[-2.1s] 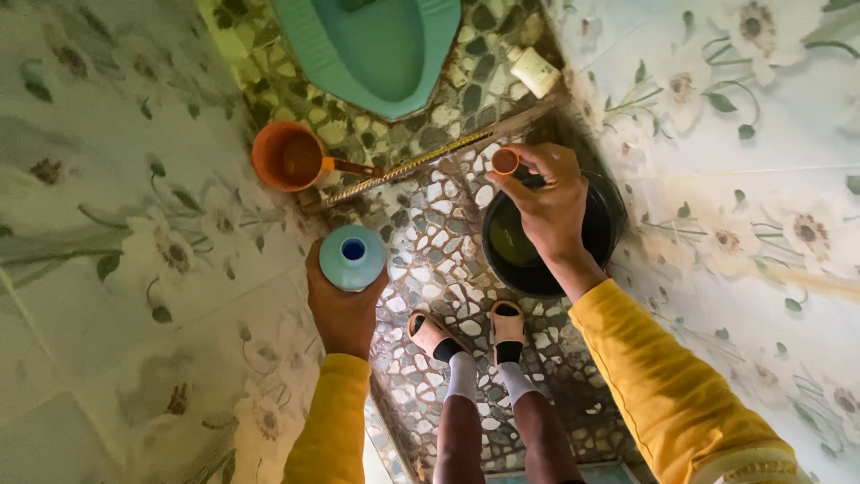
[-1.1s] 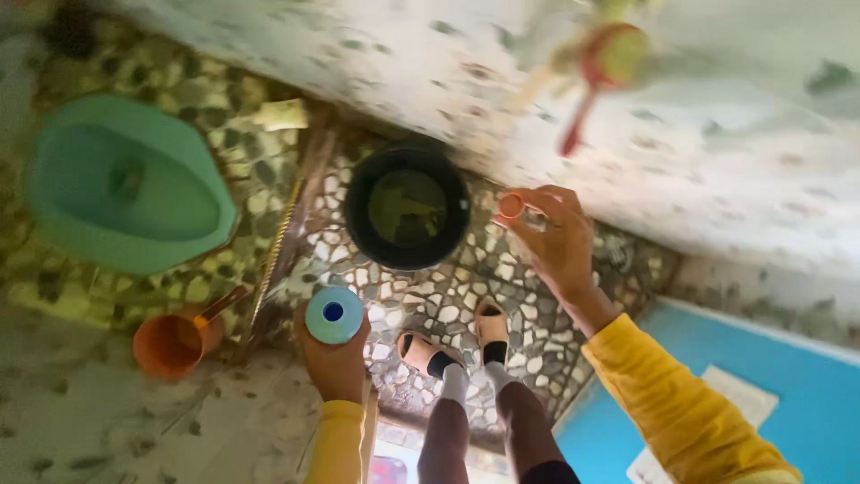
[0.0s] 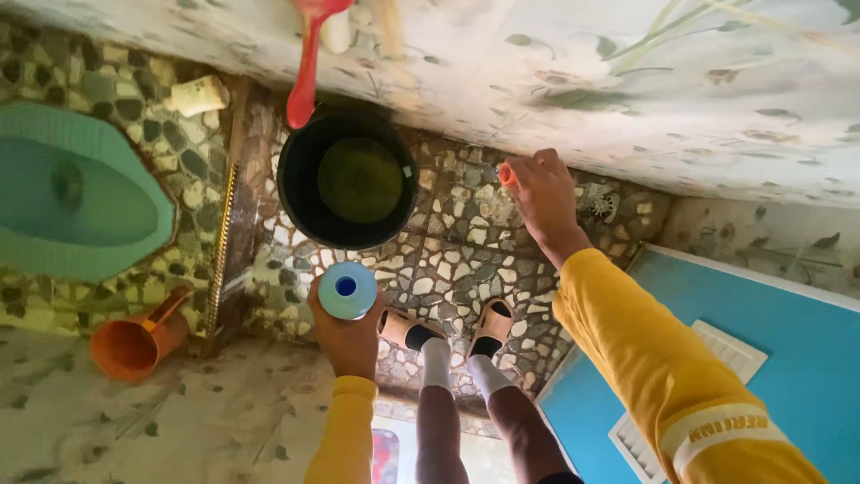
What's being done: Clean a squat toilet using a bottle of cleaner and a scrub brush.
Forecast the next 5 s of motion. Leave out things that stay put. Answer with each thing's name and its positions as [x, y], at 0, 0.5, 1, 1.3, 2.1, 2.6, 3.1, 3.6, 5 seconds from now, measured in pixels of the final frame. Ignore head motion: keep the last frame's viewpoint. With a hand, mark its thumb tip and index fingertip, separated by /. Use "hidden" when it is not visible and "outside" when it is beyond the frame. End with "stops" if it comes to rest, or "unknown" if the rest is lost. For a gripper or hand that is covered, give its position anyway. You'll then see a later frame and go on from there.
blue cleaner bottle with orange label: [347, 293] [343, 300] [390, 279] [390, 283] [304, 330] [271, 332] [300, 326] [317, 339] [365, 471]
orange bottle cap: [507, 173] [572, 179] [633, 183] [630, 203] [513, 215] [402, 163] [379, 128] [384, 119] [344, 341]
black bucket with wire handle: [348, 180] [348, 180] [348, 180] [348, 180] [348, 180] [348, 180] [348, 180] [348, 180] [327, 330]
left hand: [381, 290]/[325, 274] [375, 296]/[322, 280] [420, 284]/[376, 261] [423, 287]/[370, 262] [335, 320]/[284, 319] [293, 321]/[259, 321] [325, 321]/[289, 331] [334, 320]/[297, 339] [368, 443]/[347, 480]
right hand: [504, 180]/[508, 167] [555, 175]/[550, 160] [619, 187]/[639, 174] [614, 205]/[628, 202] [502, 220]/[513, 216] [393, 173]/[408, 167] [372, 133]/[379, 129] [379, 127]/[391, 122] [349, 355]/[342, 341]

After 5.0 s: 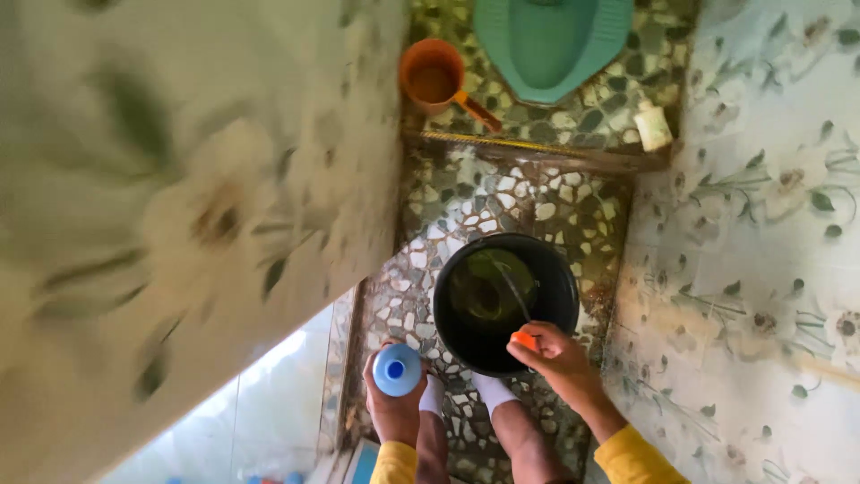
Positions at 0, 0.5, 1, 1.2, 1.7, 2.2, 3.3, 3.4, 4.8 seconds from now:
blue cleaner bottle with orange label: [398, 371] [321, 442] [273, 462] [268, 470] outside outside [216, 441] [216, 442] [403, 408]
orange bottle cap: [525, 340] [433, 393] [375, 417] [352, 419] [292, 416] [217, 384] [126, 369] [161, 402] [397, 453]
black bucket with wire handle: [505, 304] [440, 345] [385, 375] [368, 378] [328, 378] [265, 364] [231, 319] stops
left hand: [425, 371]/[381, 351] [340, 428]/[301, 442] [289, 443]/[254, 466] [282, 448]/[251, 474] [274, 471]/outside [264, 483]/outside [231, 427]/[194, 444] [231, 429]/[195, 447] [414, 403]/[376, 407]
right hand: [517, 348]/[518, 333] [421, 417]/[429, 401] [369, 438]/[379, 413] [347, 437]/[355, 416] [280, 430]/[293, 412] [208, 396]/[220, 386] [137, 375]/[110, 367] [168, 409]/[150, 396] [397, 462]/[381, 445]

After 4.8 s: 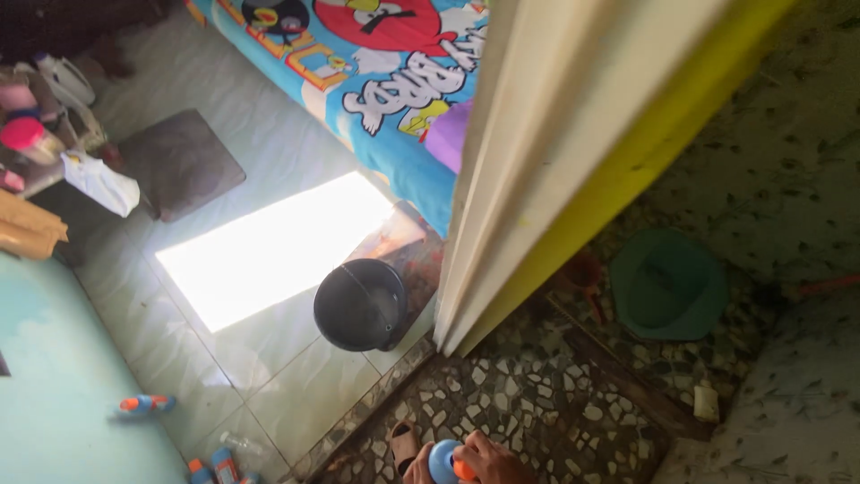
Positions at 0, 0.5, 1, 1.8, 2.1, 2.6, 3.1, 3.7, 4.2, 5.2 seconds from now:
blue cleaner bottle with orange label: [445, 463] [486, 459] [533, 456] [531, 412] [530, 400] [541, 400] [566, 433] [605, 441] [602, 417] [591, 393]
orange bottle cap: [464, 468] outside outside outside outside outside outside outside [615, 474] [618, 437]

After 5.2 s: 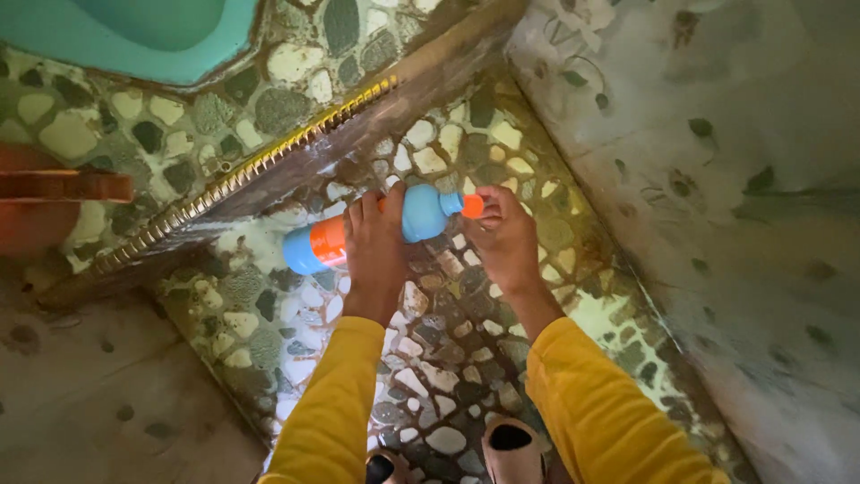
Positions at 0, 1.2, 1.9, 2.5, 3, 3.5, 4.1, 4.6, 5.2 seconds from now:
blue cleaner bottle with orange label: [370, 230] [341, 243] [330, 244] [328, 247] [326, 248] [324, 251] [333, 254] [343, 247] [360, 245]
orange bottle cap: [472, 206] [443, 214] [440, 215] [438, 220] [437, 222] [435, 223] [437, 220] [457, 210] [509, 175]
left hand: [402, 232]/[398, 182] [367, 233]/[375, 204] [361, 238]/[370, 208] [360, 243]/[370, 205] [361, 239]/[369, 204] [361, 245]/[370, 207] [361, 246]/[367, 205] [379, 250]/[368, 198] [394, 250]/[374, 195]
right hand: [462, 218]/[476, 191] [433, 226]/[444, 204] [427, 229]/[439, 207] [427, 232]/[438, 210] [426, 233]/[438, 211] [426, 236]/[436, 213] [429, 233]/[438, 210] [448, 221]/[454, 205] [505, 174]/[514, 178]

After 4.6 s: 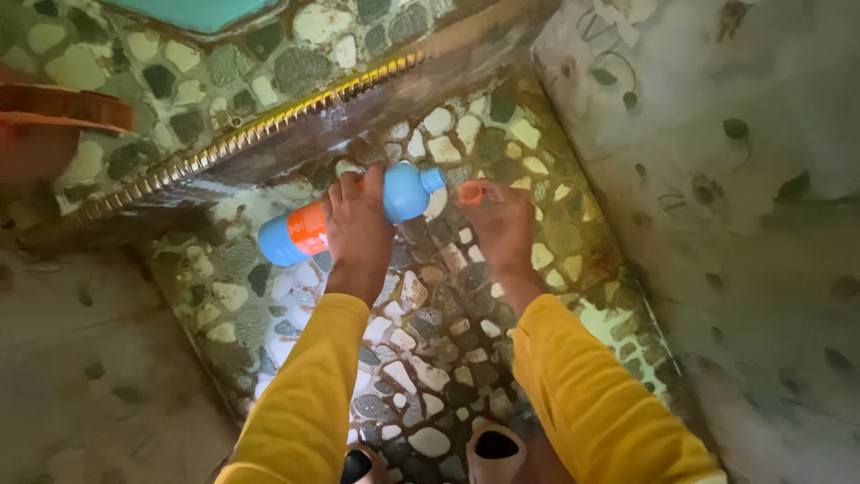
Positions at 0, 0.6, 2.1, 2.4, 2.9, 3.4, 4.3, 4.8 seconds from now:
blue cleaner bottle with orange label: [347, 218] [362, 218] [393, 213] [369, 223] [403, 240] [417, 230] stops
orange bottle cap: [470, 192] [523, 168] [580, 194] [606, 192] [583, 189] [519, 204] [506, 206] [506, 215]
left hand: [384, 226]/[379, 169] [400, 228]/[387, 165] [425, 213]/[422, 154] [404, 220]/[404, 175] [441, 241]/[434, 187] [448, 244]/[439, 174] [448, 249]/[448, 185] [456, 255]/[454, 189]
right hand: [460, 203]/[467, 187] [522, 165]/[530, 170] [570, 194]/[605, 188] [592, 193]/[629, 185] [565, 189]/[601, 183] [512, 214]/[519, 180] [510, 210]/[533, 195] [516, 202]/[536, 217]

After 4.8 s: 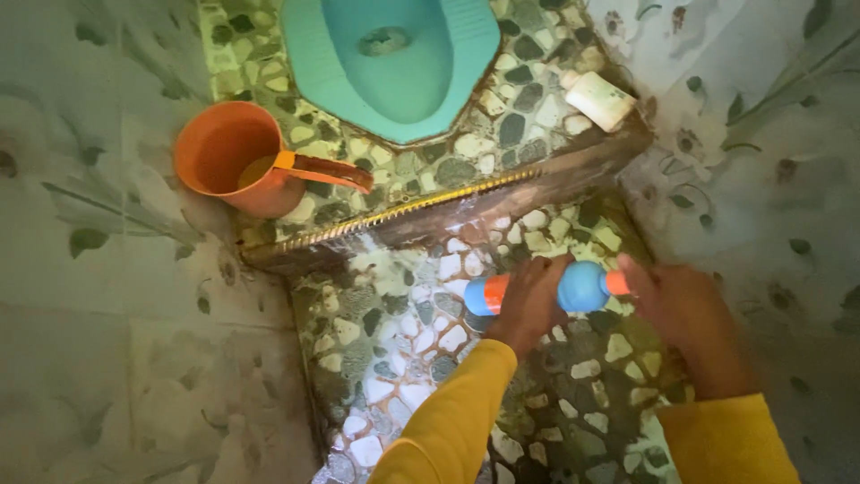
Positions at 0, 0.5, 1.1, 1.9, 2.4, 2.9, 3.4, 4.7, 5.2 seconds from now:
blue cleaner bottle with orange label: [536, 292] [545, 294] [544, 282] [552, 244] [437, 103] [431, 85] outside stops
orange bottle cap: [618, 282] [623, 281] [615, 264] [588, 209] [436, 37] [426, 13] hidden hidden hidden
left hand: [563, 317]/[570, 259] [564, 317]/[570, 259] [561, 309]/[565, 243] [563, 270]/[543, 206] [471, 96]/[415, 52] [468, 98]/[385, 70] [477, 282]/[405, 268] unknown
right hand: [626, 274]/[638, 293] [614, 282]/[622, 272] [614, 270]/[626, 261] [615, 239]/[630, 228] [621, 253]/[638, 249] [593, 288]/[615, 268] outside unknown

